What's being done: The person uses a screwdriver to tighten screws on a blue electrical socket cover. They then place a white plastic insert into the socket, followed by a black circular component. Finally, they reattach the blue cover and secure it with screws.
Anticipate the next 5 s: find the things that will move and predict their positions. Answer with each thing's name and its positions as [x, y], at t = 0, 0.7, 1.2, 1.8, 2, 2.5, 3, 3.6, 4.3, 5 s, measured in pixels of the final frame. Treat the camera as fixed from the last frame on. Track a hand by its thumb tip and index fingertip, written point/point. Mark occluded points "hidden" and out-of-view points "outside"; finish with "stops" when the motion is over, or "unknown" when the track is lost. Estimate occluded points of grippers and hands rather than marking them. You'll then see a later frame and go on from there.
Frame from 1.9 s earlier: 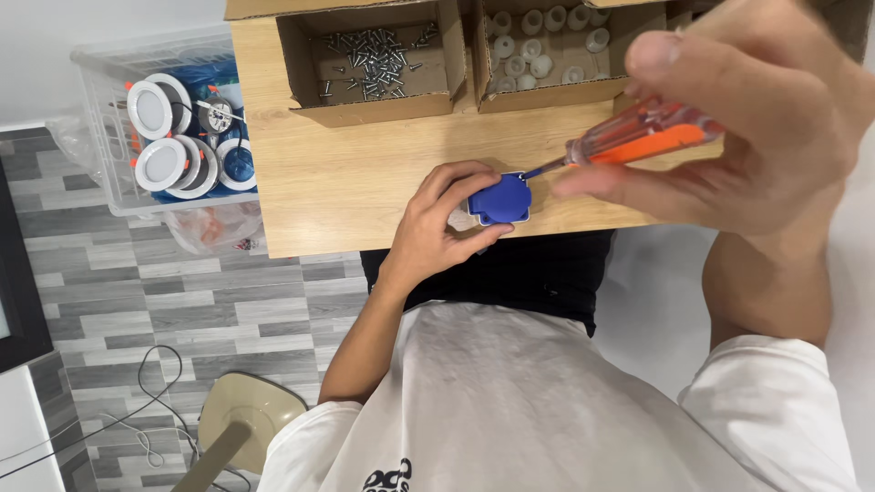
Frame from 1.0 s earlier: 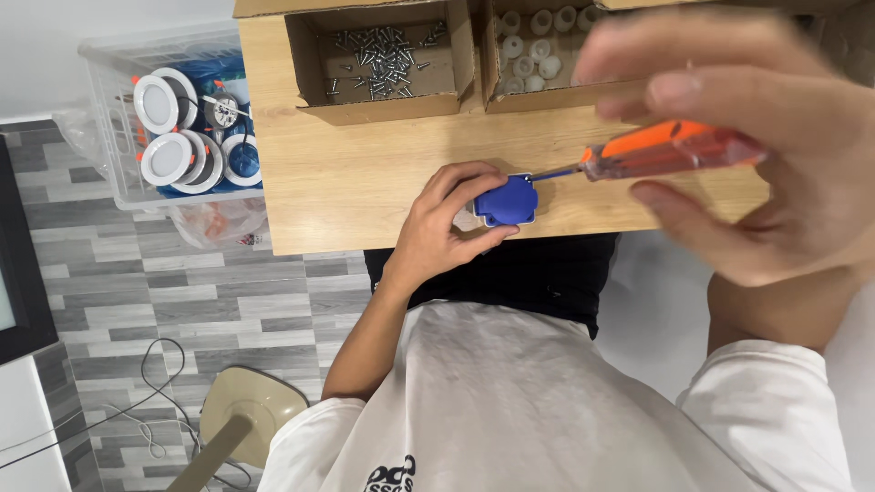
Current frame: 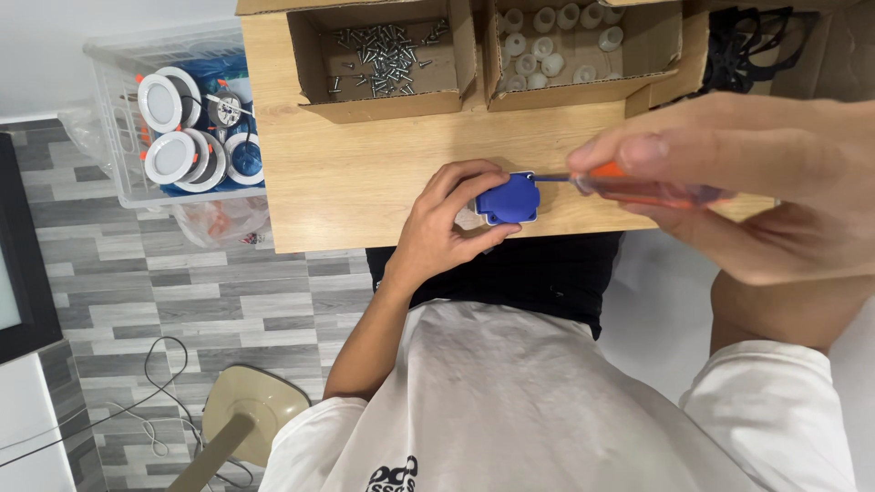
orange-handled screwdriver: [629, 184] [621, 177] [618, 196] [616, 179] [613, 197] [613, 177] [618, 198] [606, 182] [612, 178] [627, 174]
right hand: [648, 189]/[620, 153] [526, 207]/[610, 122] [608, 214]/[605, 160] [615, 194]/[611, 126] [623, 212]/[608, 165] [512, 185]/[606, 124] [644, 194]/[575, 166] [514, 216]/[593, 125] [546, 183]/[601, 112] [599, 192]/[624, 116]

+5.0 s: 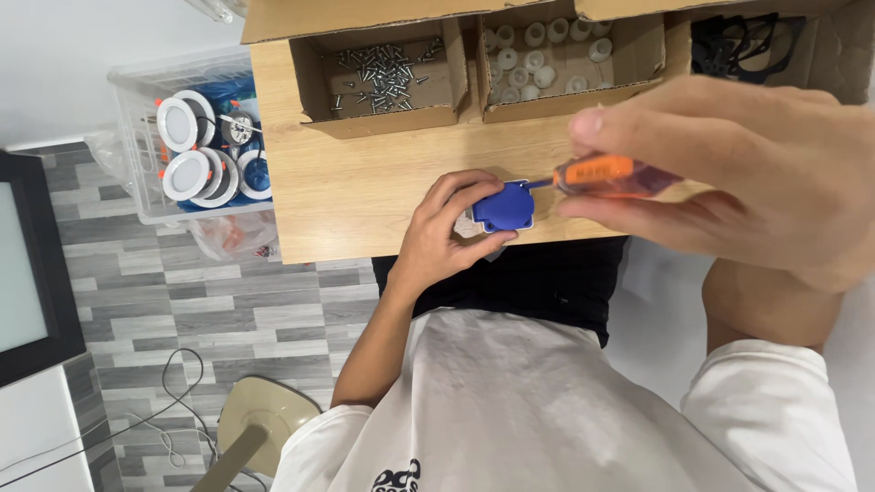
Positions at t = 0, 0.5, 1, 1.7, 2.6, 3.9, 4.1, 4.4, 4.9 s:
orange-handled screwdriver: [602, 175] [593, 167] [594, 169] [594, 162] [490, 55] [591, 131] [590, 181] [570, 198] [579, 210]
small metal screw: hidden hidden hidden hidden hidden [402, 96] [403, 169] [403, 199] [406, 218]
left hand: [516, 234]/[499, 185] [515, 234]/[500, 185] [512, 237]/[495, 187] [511, 237]/[492, 187] [510, 235]/[491, 189] [445, 211]/[430, 175] [405, 202]/[379, 154] [417, 206]/[412, 183] [423, 217]/[416, 212]
right hand: [578, 194]/[594, 121] [601, 188]/[571, 112] [568, 200]/[587, 104] [546, 199]/[626, 111] [492, 68]/[542, 28] [648, 153]/[742, 132] [668, 202]/[742, 173] [642, 209]/[700, 183] [648, 226]/[711, 191]

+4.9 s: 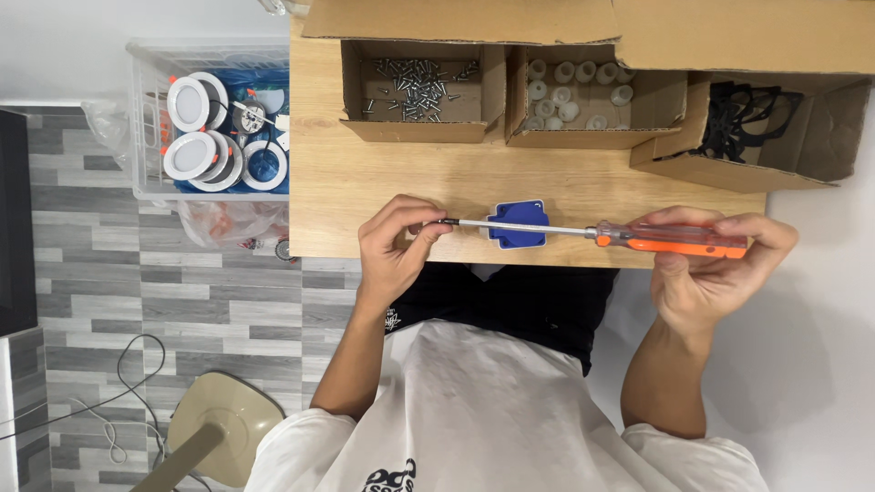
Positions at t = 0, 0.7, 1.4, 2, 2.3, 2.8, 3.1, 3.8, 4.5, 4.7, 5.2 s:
orange-handled screwdriver: [602, 235] [690, 247] [729, 230] [666, 230] [666, 247] [664, 250] [660, 256] [648, 242] [638, 243] [636, 256] [643, 242]
small metal screw: [436, 221] [493, 252] [561, 237] [561, 233] [559, 234] [553, 236] stops
left hand: [450, 223]/[444, 217] [511, 275]/[494, 232] [505, 257]/[529, 201] [506, 258]/[530, 202] [506, 259]/[530, 203] [507, 259]/[529, 205] [507, 260]/[529, 206] [505, 260]/[527, 206] [504, 260]/[526, 203] [504, 262]/[526, 205] [514, 259]/[526, 204]
right hand: [668, 256]/[726, 232] [784, 264]/[808, 224] [753, 256]/outside [658, 249]/[749, 198] [613, 274]/[713, 211] [608, 253]/[705, 211] [644, 273]/[699, 221] [631, 264]/[697, 196] [590, 269]/[667, 203] [642, 268]/[672, 231] [587, 253]/[669, 200]

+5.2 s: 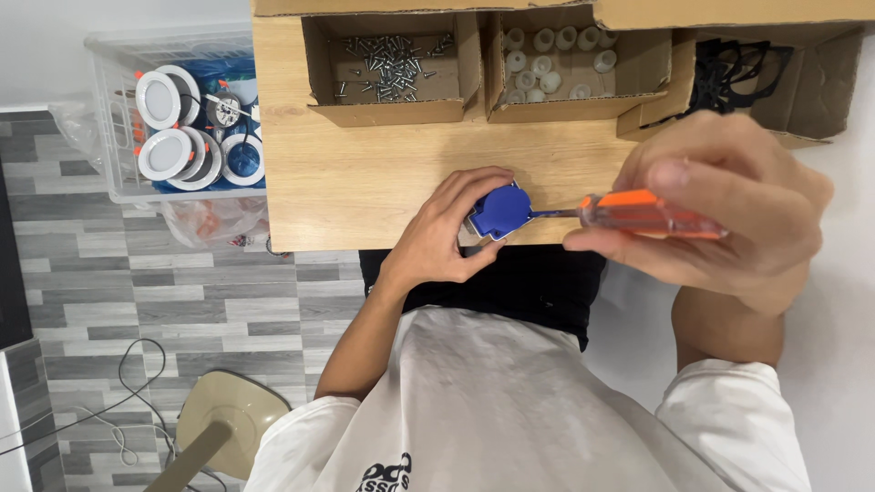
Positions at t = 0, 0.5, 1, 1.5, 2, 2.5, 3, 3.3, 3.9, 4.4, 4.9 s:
orange-handled screwdriver: [629, 215] [629, 219] [622, 228] [617, 230] [620, 226] [620, 225] [618, 235] [622, 227] stops
right hand: [572, 230]/[653, 167] [603, 227]/[668, 181] [662, 230]/[664, 208] [578, 260]/[637, 204] [564, 238]/[648, 197] [601, 250]/[664, 200] [609, 253]/[651, 218] [584, 254]/[656, 208] [573, 239]/[645, 206] [638, 232]/[667, 181] [573, 232]/[670, 168]

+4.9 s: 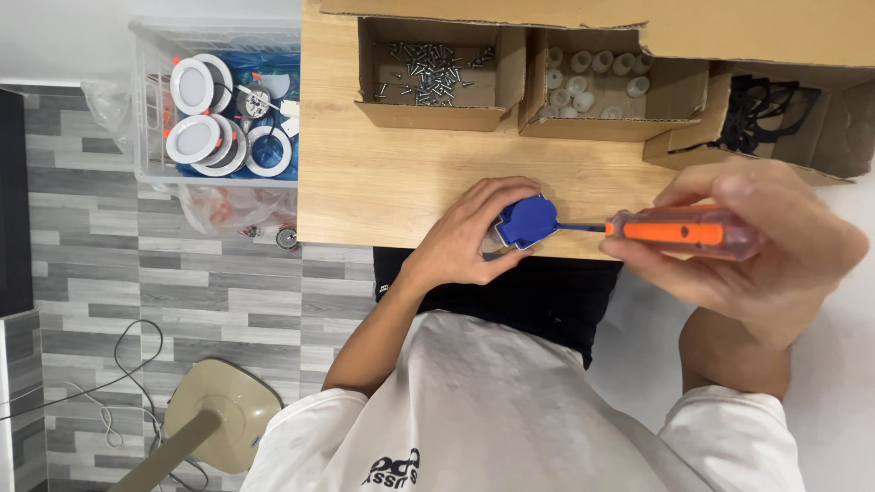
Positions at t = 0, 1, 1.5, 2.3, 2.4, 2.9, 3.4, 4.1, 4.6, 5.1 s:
orange-handled screwdriver: [656, 232] [682, 189] [512, 49] [591, 122] [620, 169] [606, 282] [612, 295] [597, 307] [589, 313] [622, 323]
small metal screw: hidden hidden hidden [410, 80] [435, 114] [451, 249] [462, 270] [459, 292] [458, 296] [483, 317]
left hand: [531, 248]/[538, 194] [528, 237]/[532, 183] [531, 231]/[539, 184] [512, 241]/[505, 186] [474, 220]/[467, 183] [455, 254]/[455, 239] [474, 277]/[479, 268] [464, 294]/[467, 288] [458, 297]/[462, 290] [488, 321]/[492, 304]
right hand: [608, 240]/[717, 182] [830, 225]/[763, 181] [532, 68]/[600, 43] [647, 145]/[721, 142] [683, 190]/[746, 196] [670, 305]/[718, 301] [677, 318]/[721, 313] [654, 329]/[695, 317] [641, 330]/[677, 321] [677, 338]/[736, 327]

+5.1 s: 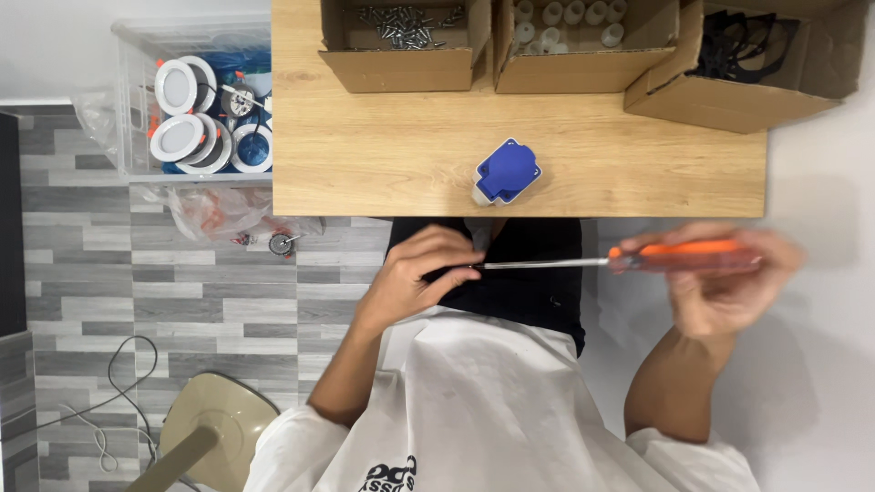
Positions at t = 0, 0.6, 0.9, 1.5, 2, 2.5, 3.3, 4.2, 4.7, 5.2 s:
orange-handled screwdriver: [618, 260] [711, 158] [678, 144] [628, 161] [637, 173] [624, 185] [615, 182] [618, 194] [617, 196] [602, 174]
small metal screw: [472, 267] [527, 201] [515, 193] [508, 196] [505, 197] stops
left hand: [478, 274]/[481, 255] [495, 207]/[532, 153] [500, 211]/[527, 154] [510, 209]/[524, 153] [512, 210]/[523, 156] [503, 212]/[521, 156] stops
right hand: [677, 268]/[739, 243] [764, 164]/outside [713, 157]/[820, 68] [583, 189]/[690, 76] [618, 198]/[694, 104] [628, 207]/[666, 110] [600, 199]/[657, 125] [618, 219]/[660, 152] [626, 219]/[658, 149] [586, 192]/[644, 114]

